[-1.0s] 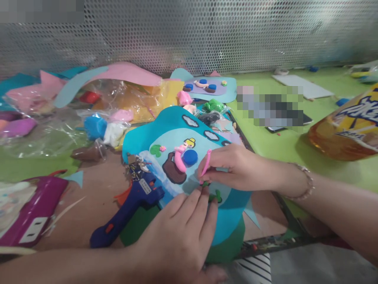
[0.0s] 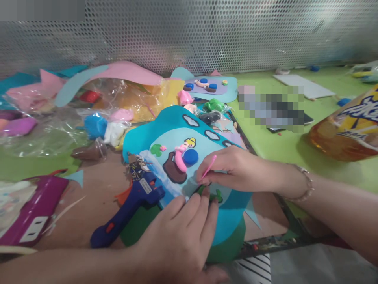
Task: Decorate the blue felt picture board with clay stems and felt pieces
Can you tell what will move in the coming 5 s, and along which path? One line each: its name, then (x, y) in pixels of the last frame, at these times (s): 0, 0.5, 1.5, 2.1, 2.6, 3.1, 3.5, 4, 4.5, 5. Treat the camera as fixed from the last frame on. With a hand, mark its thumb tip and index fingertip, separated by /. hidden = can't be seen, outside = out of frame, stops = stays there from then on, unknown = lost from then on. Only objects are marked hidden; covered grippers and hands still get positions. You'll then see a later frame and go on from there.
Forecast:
pink plastic sculpting tool: (209, 167) (213, 156) (211, 154) (208, 161) (209, 169) (210, 165) (212, 152) (211, 154) (208, 167) (208, 166)
left hand: (234, 270)/(216, 207) (231, 274)/(217, 206) (231, 273)/(217, 204) (229, 269)/(216, 206) (229, 270)/(216, 204) (228, 272)/(217, 204) (224, 277)/(217, 204) (227, 278)/(218, 205) (228, 264)/(215, 208) (229, 267)/(217, 207)
right hand: (203, 181)/(202, 187) (205, 170)/(203, 175) (203, 167)/(202, 171) (203, 175)/(201, 180) (203, 181)/(203, 187) (204, 177)/(202, 183) (205, 164)/(204, 170) (204, 168)/(203, 170) (206, 179)/(205, 186) (206, 179)/(206, 185)

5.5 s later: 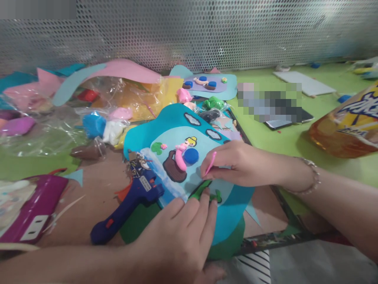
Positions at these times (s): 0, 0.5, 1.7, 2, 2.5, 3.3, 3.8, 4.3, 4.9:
pink plastic sculpting tool: (210, 164) (212, 163) (211, 175) (209, 174) (208, 174) (211, 176) (212, 155) (212, 152) (214, 161)
left hand: (228, 266)/(215, 207) (225, 261)/(218, 210) (224, 277)/(220, 231) (224, 277)/(221, 231) (216, 244)/(219, 230) (231, 280)/(229, 230) outside/(233, 220) (227, 254)/(208, 200) (221, 241)/(207, 192)
right hand: (208, 175)/(208, 182) (207, 175)/(205, 181) (202, 185)/(198, 191) (201, 185)/(198, 192) (200, 187)/(198, 193) (202, 190)/(198, 196) (203, 171)/(202, 173) (208, 167)/(208, 172) (212, 179)/(210, 180)

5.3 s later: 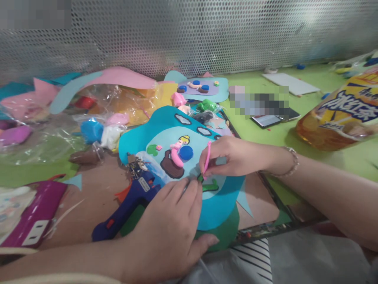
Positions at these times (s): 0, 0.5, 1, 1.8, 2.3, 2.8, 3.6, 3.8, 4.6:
pink plastic sculpting tool: (207, 158) (207, 159) (204, 161) (205, 161) (203, 162) (207, 155) (206, 153) (209, 153) (210, 139)
left hand: (215, 233)/(203, 188) (217, 234)/(203, 189) (216, 235)/(202, 190) (216, 234)/(202, 189) (216, 233)/(202, 190) (215, 233)/(206, 185) (215, 233)/(206, 183) (215, 232)/(205, 185) (219, 237)/(211, 183)
right hand: (208, 175)/(207, 177) (207, 176)/(206, 178) (205, 177)/(203, 177) (204, 178)/(203, 180) (203, 178)/(200, 180) (207, 174)/(207, 174) (207, 170)/(207, 172) (209, 171)/(208, 173) (209, 156)/(211, 156)

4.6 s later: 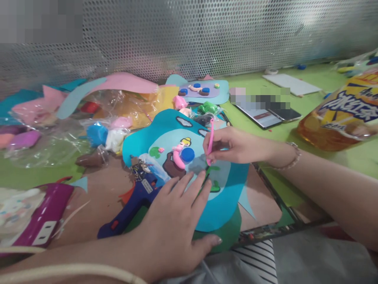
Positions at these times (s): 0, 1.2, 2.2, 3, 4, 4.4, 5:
pink plastic sculpting tool: (211, 141) (208, 146) (211, 149) (212, 147) (212, 147) (214, 132) (214, 130)
left hand: (221, 239)/(213, 185) (221, 234)/(211, 184) (219, 234)/(209, 187) (220, 233)/(210, 185) (219, 231)/(210, 184) (217, 233)/(210, 184) (222, 238)/(210, 186)
right hand: (210, 158)/(212, 158) (207, 163)/(208, 161) (208, 166)/(208, 167) (210, 165)/(211, 164) (210, 163)/(212, 163) (207, 150)/(210, 149) (203, 143)/(203, 142)

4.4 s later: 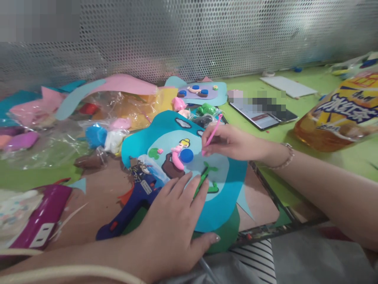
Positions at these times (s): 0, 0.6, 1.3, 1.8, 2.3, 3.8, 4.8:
pink plastic sculpting tool: (213, 133) (213, 131) (213, 138) (214, 139) (214, 140) (179, 146) (186, 141)
left hand: (216, 233)/(209, 185) (221, 239)/(209, 187) (213, 234)/(183, 185) (219, 239)/(185, 180) (220, 247)/(192, 186) (221, 245)/(199, 183) (213, 221)/(180, 169)
right hand: (206, 151)/(209, 150) (202, 144)/(202, 143) (203, 147)/(196, 152) (203, 149)/(197, 154) (203, 150)/(196, 154) (176, 151)/(174, 156) (178, 146)/(169, 148)

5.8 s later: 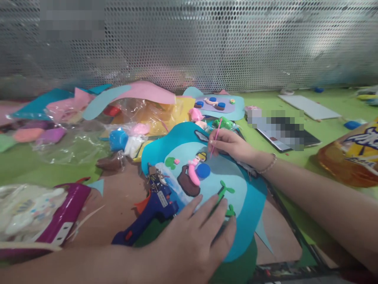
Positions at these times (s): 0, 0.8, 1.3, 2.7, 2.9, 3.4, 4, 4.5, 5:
pink plastic sculpting tool: (216, 136) (213, 139) (212, 140) (212, 139) (212, 139) (212, 139) (213, 139) (213, 147) (217, 149)
left hand: (232, 277)/(235, 223) (226, 260)/(239, 234) (225, 259)/(238, 233) (225, 258)/(239, 234) (225, 257)/(238, 232) (224, 256)/(238, 232) (224, 259)/(238, 233) stops
right hand: (208, 144)/(211, 146) (205, 147)/(208, 147) (205, 147)/(208, 148) (205, 147)/(208, 148) (206, 146)/(207, 147) (206, 144)/(209, 146) (208, 144)/(209, 145) (204, 156)/(211, 151) (204, 156)/(214, 152)

